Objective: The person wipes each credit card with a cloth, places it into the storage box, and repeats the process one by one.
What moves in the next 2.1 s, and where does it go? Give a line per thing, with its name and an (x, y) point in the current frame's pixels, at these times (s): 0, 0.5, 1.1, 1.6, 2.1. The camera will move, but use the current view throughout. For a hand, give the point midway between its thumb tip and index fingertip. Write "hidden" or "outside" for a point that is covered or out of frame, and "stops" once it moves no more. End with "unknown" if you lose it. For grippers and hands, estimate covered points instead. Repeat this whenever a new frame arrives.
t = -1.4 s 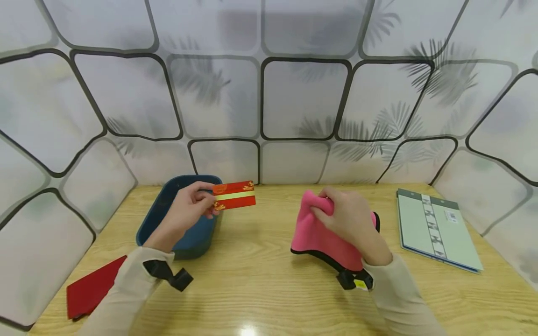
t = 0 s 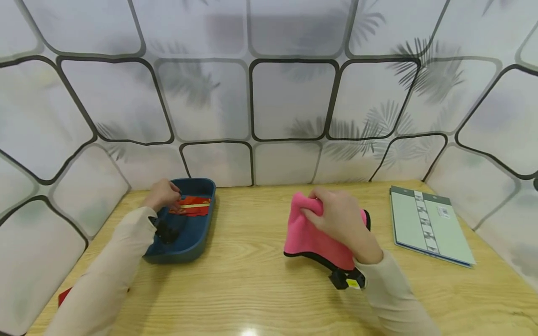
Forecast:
left hand: (181, 195) (199, 193) (216, 205) (215, 213) (214, 213)

